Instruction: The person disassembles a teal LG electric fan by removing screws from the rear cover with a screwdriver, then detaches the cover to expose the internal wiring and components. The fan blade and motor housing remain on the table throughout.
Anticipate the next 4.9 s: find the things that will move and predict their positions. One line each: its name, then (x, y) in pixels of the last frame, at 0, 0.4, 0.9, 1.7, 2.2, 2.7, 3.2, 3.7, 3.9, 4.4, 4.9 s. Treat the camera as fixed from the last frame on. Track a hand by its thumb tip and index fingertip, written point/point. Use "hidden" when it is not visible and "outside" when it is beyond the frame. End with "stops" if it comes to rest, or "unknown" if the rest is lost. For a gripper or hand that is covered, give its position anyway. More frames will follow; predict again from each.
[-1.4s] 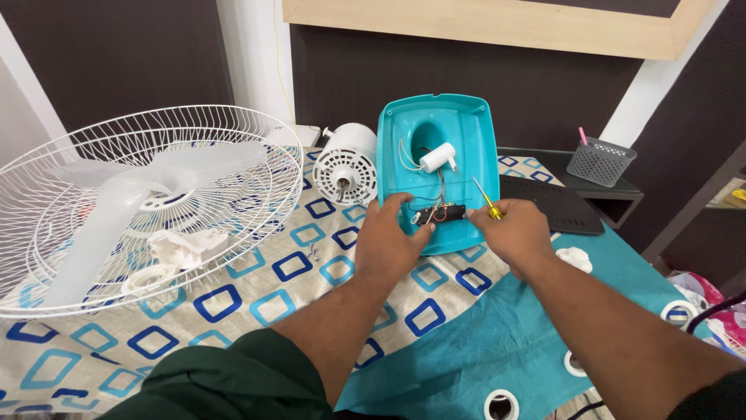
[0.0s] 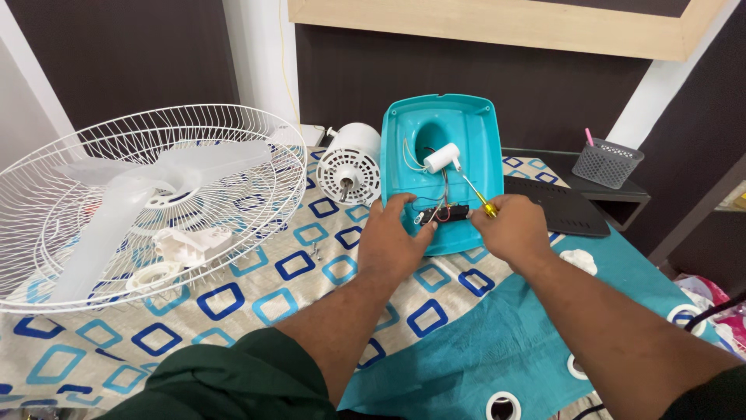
yellow-handled screwdriver: (483, 201) (476, 208) (485, 204) (479, 200) (488, 199) (492, 195) (490, 199) (490, 200) (488, 198) (496, 211) (486, 233)
right hand: (473, 216)/(485, 224) (474, 221)/(482, 213) (469, 212)/(476, 229) (471, 219)/(481, 216) (472, 213)/(476, 221) (471, 220)/(481, 205) (470, 214)/(483, 206) (469, 221)/(486, 203) (471, 210)/(483, 206) (482, 227)/(489, 217) (469, 250)/(473, 240)

